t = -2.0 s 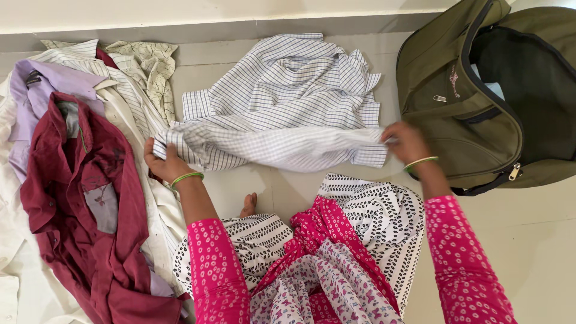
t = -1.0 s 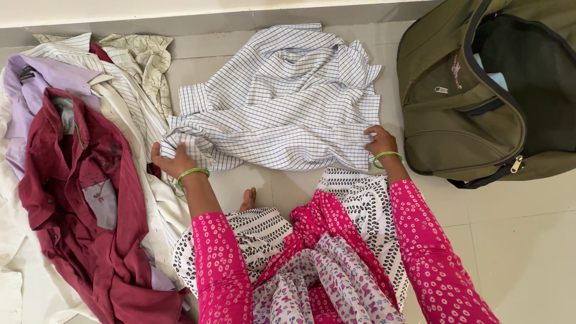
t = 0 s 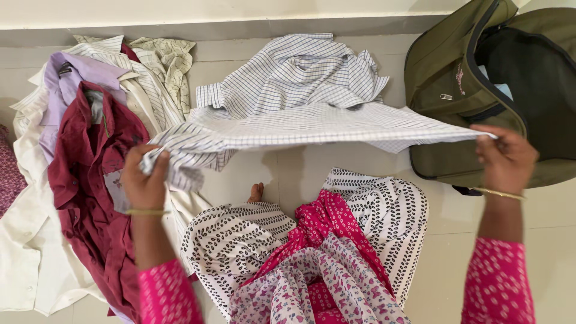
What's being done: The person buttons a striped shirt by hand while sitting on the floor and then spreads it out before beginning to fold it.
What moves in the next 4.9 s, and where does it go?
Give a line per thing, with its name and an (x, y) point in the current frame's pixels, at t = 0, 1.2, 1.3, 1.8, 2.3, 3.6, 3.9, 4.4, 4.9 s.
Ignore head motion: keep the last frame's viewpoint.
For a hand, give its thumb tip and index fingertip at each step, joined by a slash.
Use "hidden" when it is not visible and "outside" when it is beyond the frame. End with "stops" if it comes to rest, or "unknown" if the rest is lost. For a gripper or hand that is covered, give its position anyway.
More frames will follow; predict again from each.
white checked striped shirt: (297, 108) (306, 93) (300, 98) (288, 123) (289, 124) (289, 119) (291, 108) (294, 104) (291, 110)
left hand: (164, 154)/(158, 152) (197, 23)/outside (213, 48)/(180, 16) (234, 163)/(227, 140) (225, 165)/(216, 141) (188, 151)/(183, 152) (168, 146)/(160, 138) (189, 144)/(161, 128) (178, 148)/(150, 133)
right hand: (478, 138)/(477, 133) (440, 22)/outside (412, 39)/(449, 6) (343, 154)/(347, 134) (374, 143)/(384, 126) (392, 154)/(384, 152) (416, 139)/(414, 138) (447, 122)/(437, 121) (434, 115)/(448, 99)

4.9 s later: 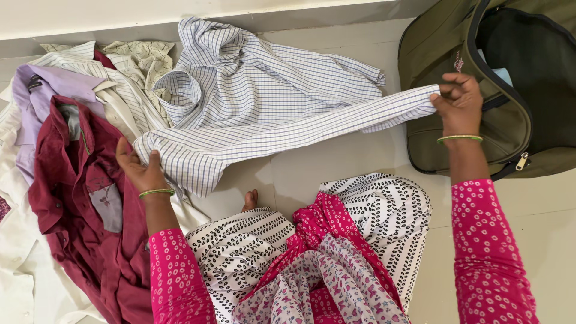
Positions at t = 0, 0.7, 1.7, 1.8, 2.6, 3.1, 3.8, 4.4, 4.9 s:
white checked striped shirt: (275, 103) (284, 131) (282, 123) (280, 124) (282, 126) (280, 126) stops
olive green duffel bag: (495, 88) (495, 88) (495, 88) (495, 88) (469, 98) stops
left hand: (157, 154)/(124, 140) (174, 208)/(179, 202) (225, 150)/(207, 127) (224, 145)/(207, 127) (221, 140)/(207, 126) (224, 146)/(208, 133) (218, 133)/(203, 120) (235, 130)/(222, 118) (235, 133)/(221, 121)
right hand: (432, 97)/(447, 79) (412, 185)/(405, 177) (368, 74)/(381, 50) (354, 95)/(362, 71) (392, 114)/(397, 92) (385, 95)/(396, 84) (384, 86)/(386, 76) (345, 124)/(348, 117) (348, 108)/(351, 105)

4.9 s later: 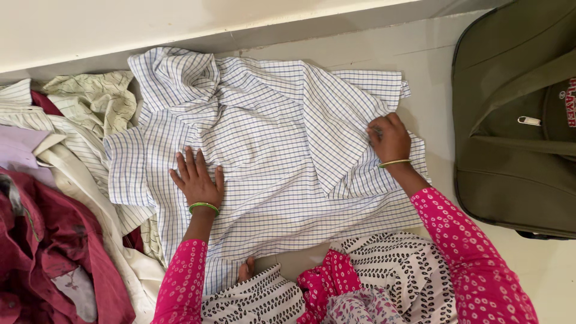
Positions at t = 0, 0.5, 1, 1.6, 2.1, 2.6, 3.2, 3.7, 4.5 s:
white checked striped shirt: (275, 159) (273, 163) (283, 186) (290, 146) (281, 145) (280, 142) (273, 146) (279, 155) (277, 153)
left hand: (219, 167)/(198, 151) (237, 130)/(235, 107) (168, 139)/(172, 124) (140, 57)/(116, 43) (237, 144)/(234, 132) (208, 145)/(194, 128) (168, 213)/(159, 195) (178, 240)/(175, 223) (292, 213)/(293, 181)
right hand: (368, 129)/(372, 126) (390, 170)/(390, 166) (486, 248)/(486, 231) outside (358, 140)/(362, 108) (400, 137)/(418, 115) (402, 186)/(412, 162) (413, 208)/(419, 186) (319, 214)/(306, 183)

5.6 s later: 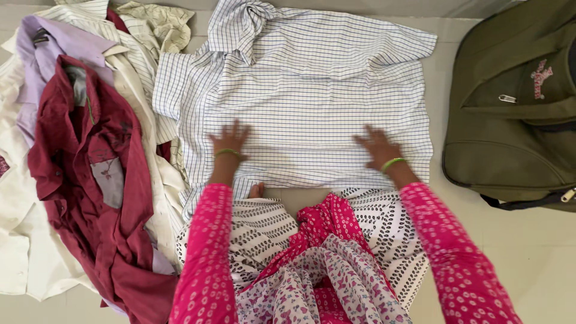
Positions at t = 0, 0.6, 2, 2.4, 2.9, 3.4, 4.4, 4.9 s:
left hand: (246, 157)/(248, 126) (198, 189)/(182, 183) (178, 201)/(175, 198) (183, 206)/(175, 202) (328, 206)/(326, 183) (329, 212)/(330, 187) (320, 197)/(312, 179) (319, 211)/(320, 191)
right hand: (365, 169)/(354, 138) (403, 190)/(405, 172) (443, 185)/(437, 180) (436, 187)/(426, 177) (331, 146)/(323, 130) (345, 103)/(347, 80) (305, 129)/(301, 111) (257, 117)/(247, 99)

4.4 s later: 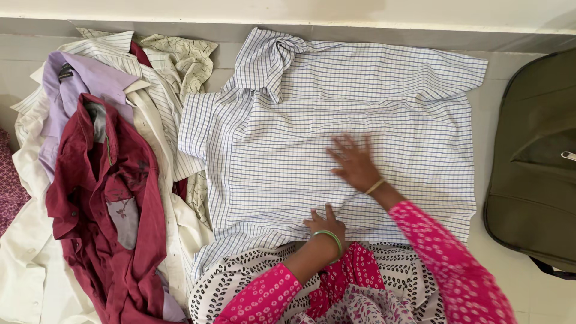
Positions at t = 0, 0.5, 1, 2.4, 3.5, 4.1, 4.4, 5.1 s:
left hand: (346, 247)/(336, 223) (343, 259)/(343, 234) (345, 276)/(352, 232) (301, 199)/(299, 185) (247, 217)/(249, 205) (251, 190)/(250, 167) (238, 198)/(244, 160) (224, 182)/(228, 158)
right hand: (330, 172)/(326, 150) (279, 156)/(269, 137) (272, 160)/(261, 140) (332, 190)/(326, 162) (431, 212)/(435, 175) (421, 207)/(429, 174) (421, 206)/(433, 170) (438, 205)/(455, 171)

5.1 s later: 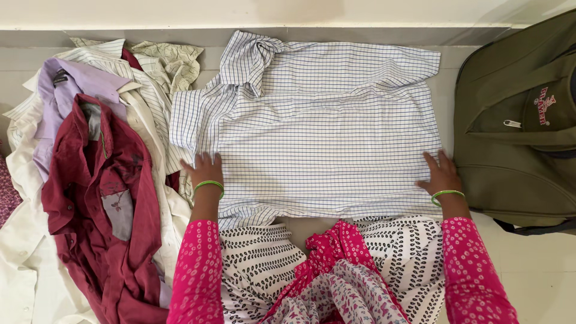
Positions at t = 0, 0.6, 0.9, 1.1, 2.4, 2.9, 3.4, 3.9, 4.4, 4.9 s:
white checked striped shirt: (311, 131) (314, 132) (309, 134) (309, 132) (310, 108) (311, 110) (311, 113) (313, 132) (311, 142) (316, 141)
left hand: (217, 173)/(220, 151) (231, 196)/(228, 154) (215, 193)/(214, 165) (213, 205)/(209, 191) (211, 135)/(189, 117) (214, 168)/(198, 155) (213, 170)/(203, 168) (209, 206)/(202, 203) (219, 152)/(217, 148) (222, 127)/(212, 119)
right hand: (413, 183)/(424, 152) (395, 208)/(374, 166) (417, 206)/(417, 166) (415, 211)/(420, 185) (427, 145)/(426, 135) (422, 166)/(432, 149) (424, 177)/(437, 158) (433, 201)/(432, 185) (386, 168)/(385, 155) (410, 140)/(422, 126)

